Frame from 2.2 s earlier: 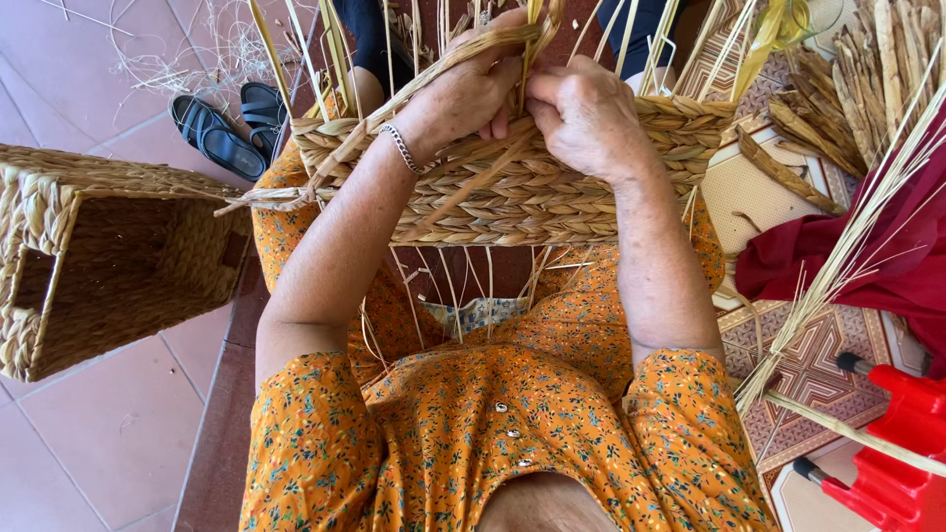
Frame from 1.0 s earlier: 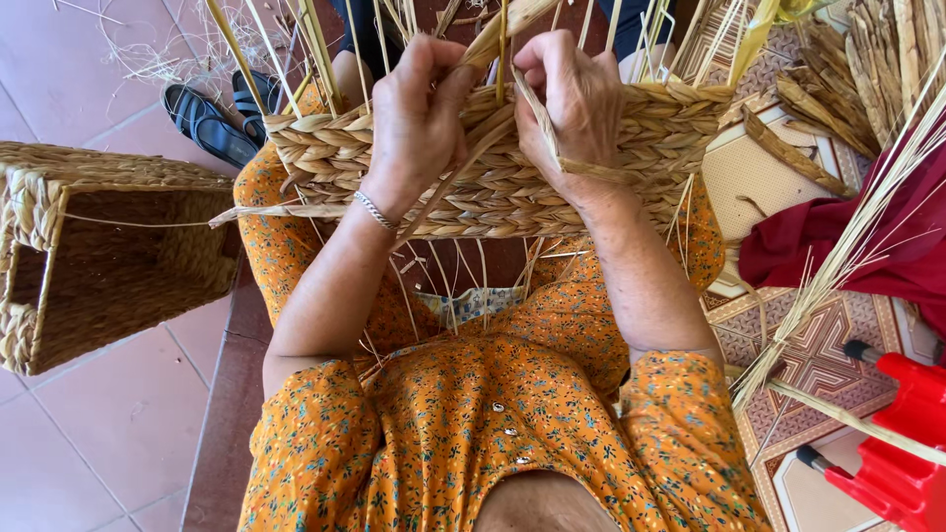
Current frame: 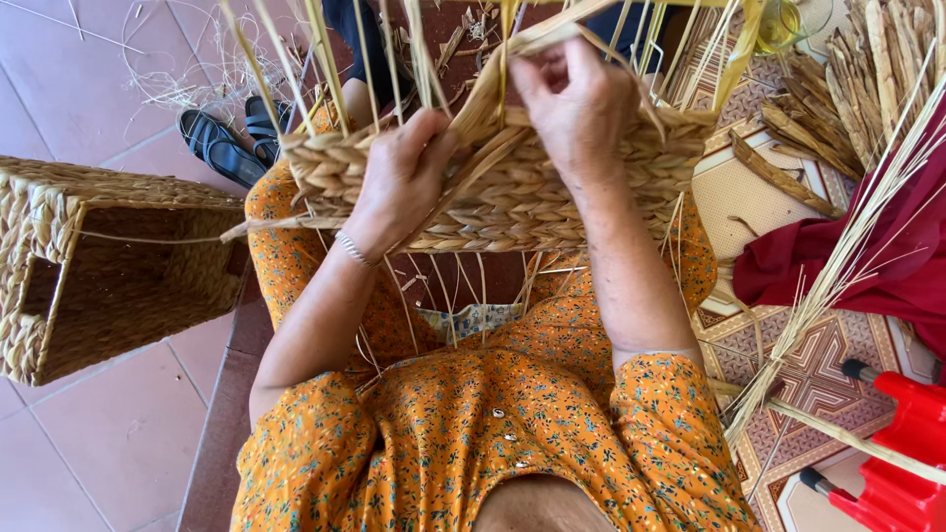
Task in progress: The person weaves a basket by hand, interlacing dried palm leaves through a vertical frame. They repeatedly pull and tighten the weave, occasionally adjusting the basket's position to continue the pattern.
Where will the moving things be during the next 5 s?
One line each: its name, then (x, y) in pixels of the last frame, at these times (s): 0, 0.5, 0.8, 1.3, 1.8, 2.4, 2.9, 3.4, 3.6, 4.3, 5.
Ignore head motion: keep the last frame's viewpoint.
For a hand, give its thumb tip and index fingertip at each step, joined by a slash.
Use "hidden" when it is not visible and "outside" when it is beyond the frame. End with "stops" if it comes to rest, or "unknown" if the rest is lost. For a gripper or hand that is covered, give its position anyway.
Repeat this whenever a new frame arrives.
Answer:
partly woven basket on frame: (500, 177) (505, 179) (501, 180) (509, 176) (521, 175) (518, 170) (516, 168) (516, 172) (523, 176) (529, 175) (531, 172)
left hand: (449, 140)/(445, 143) (461, 151)/(453, 133) (415, 168)/(417, 179) (433, 181)/(434, 173) (428, 216)/(427, 205) (215, 170)/(215, 142) (451, 330)/(447, 295) (449, 144)/(436, 76) (468, 124)/(461, 100) (407, 129)/(447, 131) (363, 148)/(304, 51)
right hand: (515, 56)/(535, 58) (565, 34)/(571, 35) (566, 34)/(569, 45) (576, 42)/(577, 54) (577, 51)/(580, 53) (519, 138)/(509, 110) (527, 87)/(528, 76) (525, 118)/(517, 93) (522, 117)/(517, 102) (501, 99)/(513, 88) (499, 107)/(499, 111)

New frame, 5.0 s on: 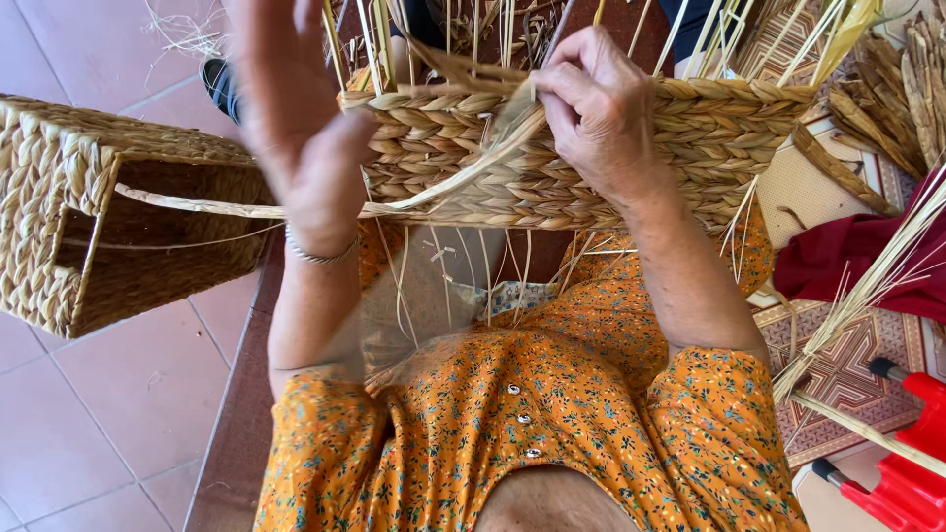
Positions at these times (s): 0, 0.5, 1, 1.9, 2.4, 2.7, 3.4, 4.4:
left hand: (392, 118)/(334, 2) (463, 115)/(459, 119) (383, 152)/(378, 146) (521, 32)/(507, 13) (469, 135)/(479, 92) (411, 86)/(403, 85) (413, 111)/(422, 77) (452, 134)/(443, 74)
right hand: (540, 78)/(540, 83) (546, 61)/(561, 71) (536, 41)/(531, 50) (535, 80)/(543, 69) (509, 82)/(514, 76) (517, 62)/(527, 78) (492, 106)/(486, 79) (489, 93)/(484, 90)

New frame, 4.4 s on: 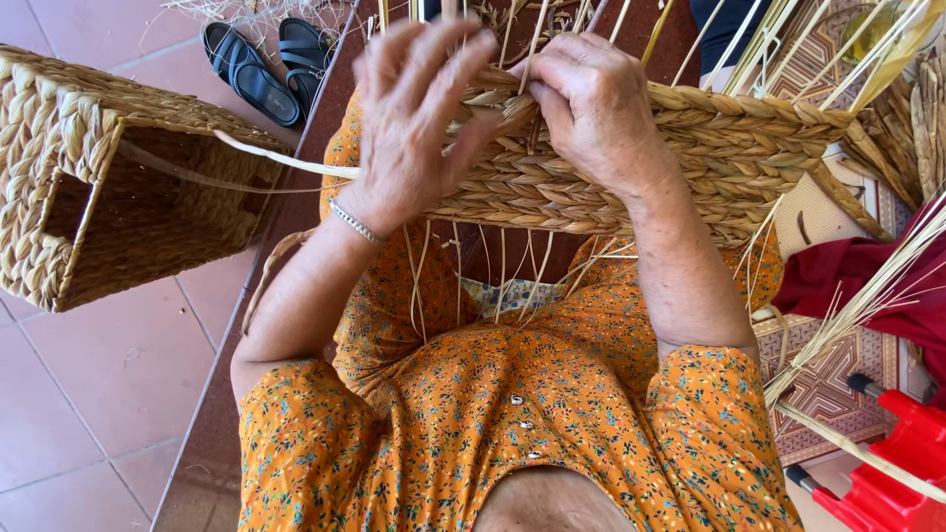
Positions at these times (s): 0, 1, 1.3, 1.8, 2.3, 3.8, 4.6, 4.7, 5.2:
partly woven basket on frame: (603, 160) (597, 153) (592, 151) (587, 136) (589, 123) (619, 125) (630, 122) stops
long dried palm leaf: (846, 201) (846, 201) (846, 201) (864, 188) (884, 175) (243, 62) (289, 111) (288, 117) (256, 149)
left hand: (490, 124)/(489, 62) (411, 68)/(379, 70) (389, 73)/(365, 85) (363, 89)/(339, 111) (373, 82)/(353, 97) (432, 36)/(425, 4) (524, 74)/(537, 45) (508, 99)/(516, 54) (436, 52)/(435, 4)
right hand: (529, 85)/(525, 81) (815, 140)/(819, 129) (810, 124)/(793, 127) unknown

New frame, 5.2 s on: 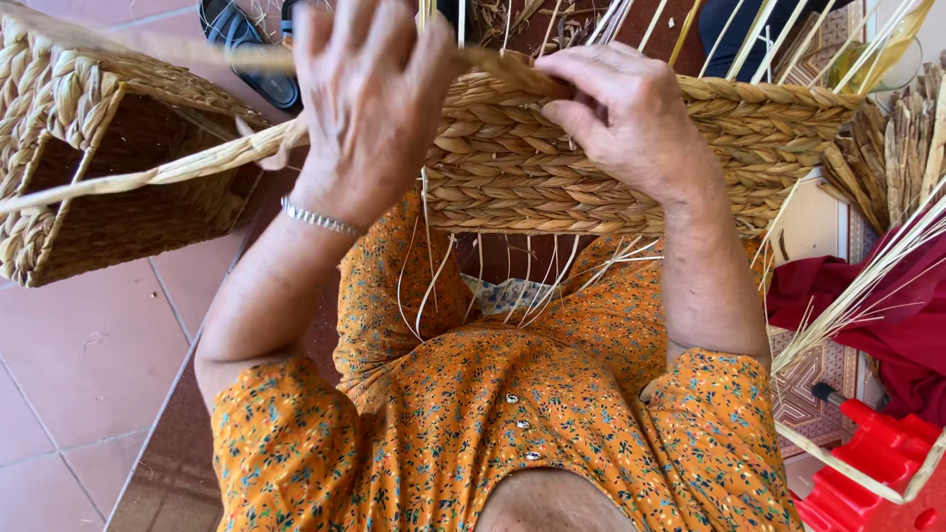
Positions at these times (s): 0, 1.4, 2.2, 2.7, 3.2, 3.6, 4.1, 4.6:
long dried palm leaf: (244, 151) (427, 164) (408, 193) (298, 216) (476, 22) (414, 12) (211, 95) (253, 132)
left hand: (443, 70)/(447, 24) outside (446, 99)/(443, 90) (429, 156)/(439, 128) (485, 65)/(484, 45) (449, 36)/(474, 35) (408, 95)/(387, 81) (472, 172)/(422, 118)
right hand: (559, 96)/(553, 68) (567, 67)/(563, 53) (535, 39)/(545, 55) (515, 56)/(513, 44) (531, 75)/(538, 52) (539, 53)/(540, 50) (495, 69)/(503, 77) (511, 52)/(536, 11)

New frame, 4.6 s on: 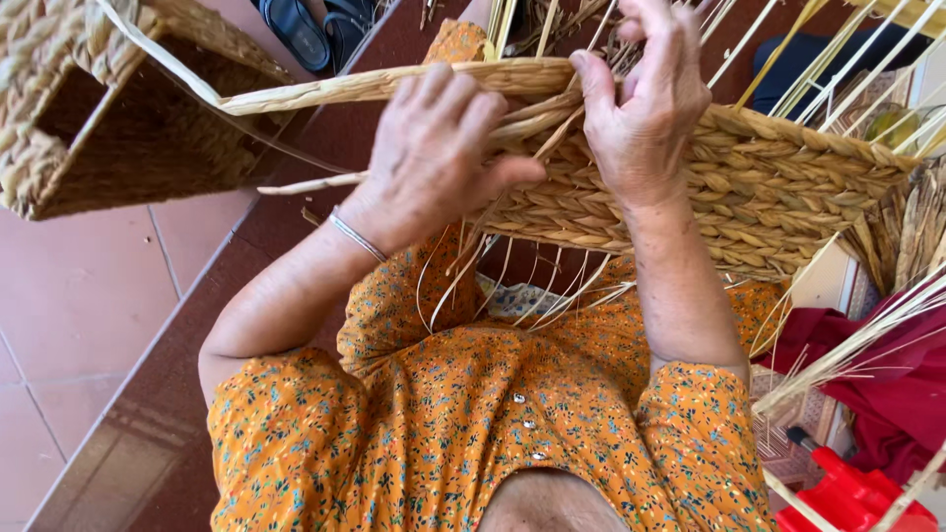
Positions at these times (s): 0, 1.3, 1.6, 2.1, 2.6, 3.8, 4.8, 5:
partly woven basket on frame: (673, 185) (658, 197) (651, 198) (622, 194) (609, 208) (652, 192) (662, 186) (659, 184)
long dried palm leaf: (318, 93) (317, 181) (322, 233) (372, 212) (380, 239) (585, 4) (544, 0) (536, 1)
left hand: (527, 174)/(491, 111) (548, 38)/(535, 22) (518, 97)/(523, 105) (487, 99)/(486, 82) (494, 114)/(475, 106) (567, 48)/(533, 36) outside (517, 3)/(534, 8)
right hand: (591, 61)/(630, 25) (576, 72)/(580, 69) (560, 66)/(571, 60) (565, 70)/(567, 75) (589, 72)/(595, 70) (578, 77)/(591, 66) (508, 76)/(545, 78) (512, 64)/(538, 62)

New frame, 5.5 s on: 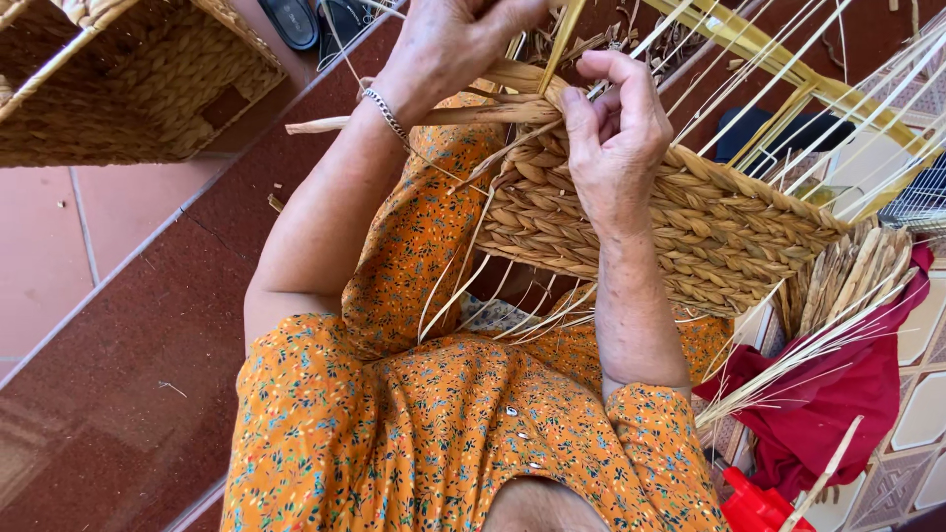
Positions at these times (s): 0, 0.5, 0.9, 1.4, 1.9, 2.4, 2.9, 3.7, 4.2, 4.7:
partly woven basket on frame: (650, 219) (650, 222) (648, 221) (647, 217) (646, 215) (641, 218) (633, 229) (642, 201) stops
long dried palm leaf: (503, 71) (494, 68) (447, 34) (429, 54) (349, 13) (360, 3) (474, 25) (738, 76) (750, 79) (593, 23)
left hand: (517, 10)/(506, 28) (500, 3)/(485, 26) outside outside/(396, 6) (339, 6)/(360, 6) outside outside/(933, 12) (544, 100)/(539, 67) (554, 56)/(536, 49) (529, 53)/(522, 49)
right hand: (570, 90)/(588, 65) (571, 93)/(590, 53) (579, 87)/(599, 44) outside (615, 67)/(632, 42) (612, 82)/(642, 50) (539, 107)/(558, 85) (658, 107)/(686, 74) (659, 99)/(686, 83) (648, 75)/(671, 60)

